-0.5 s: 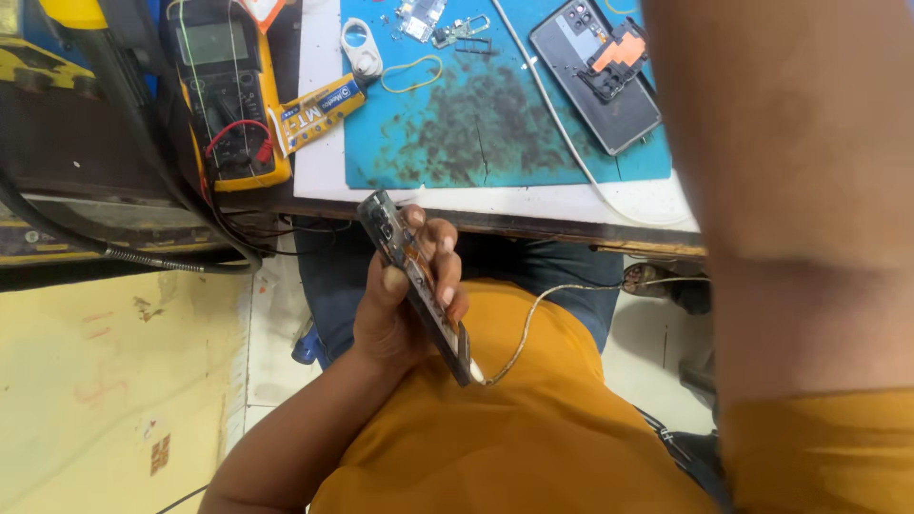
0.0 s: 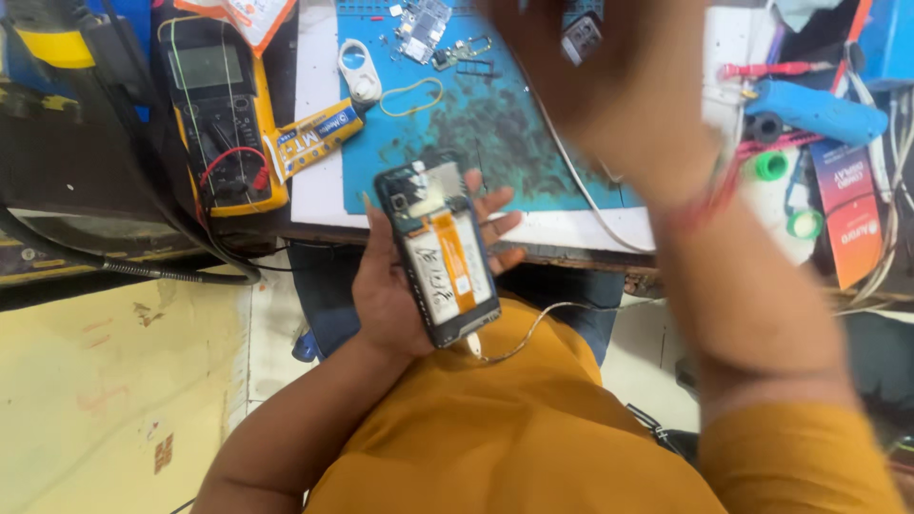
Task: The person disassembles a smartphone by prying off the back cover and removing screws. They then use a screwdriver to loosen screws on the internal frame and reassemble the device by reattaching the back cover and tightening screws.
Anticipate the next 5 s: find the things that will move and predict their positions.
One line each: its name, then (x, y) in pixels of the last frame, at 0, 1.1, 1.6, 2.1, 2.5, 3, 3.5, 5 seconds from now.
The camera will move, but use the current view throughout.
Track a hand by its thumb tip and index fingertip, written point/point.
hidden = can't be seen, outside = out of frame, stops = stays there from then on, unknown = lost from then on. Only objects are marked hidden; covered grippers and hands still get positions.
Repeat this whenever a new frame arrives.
opened smartphone with exposed battery: (437, 250) (505, 231) (510, 231) (514, 227) (509, 228) (516, 232) (507, 216) (498, 212)
phone motherboard with metal shields: (426, 191) (505, 178) (512, 180) (516, 183) (510, 184) (522, 194) (504, 241) (508, 252)
left hand: (365, 210)/(472, 180) (459, 187)/(524, 179) (456, 185)/(534, 181) (454, 189)/(550, 181) (448, 192)/(534, 185) (448, 185)/(556, 195) (448, 178)/(548, 167) (445, 151)/(533, 148)
right hand: (520, 48)/(535, 45) (513, 214)/(535, 199) (551, 181)/(571, 155) (570, 180)/(568, 154) (590, 178)/(566, 169) (595, 182)/(576, 184) (548, 253)/(568, 243) (539, 274)/(530, 267)

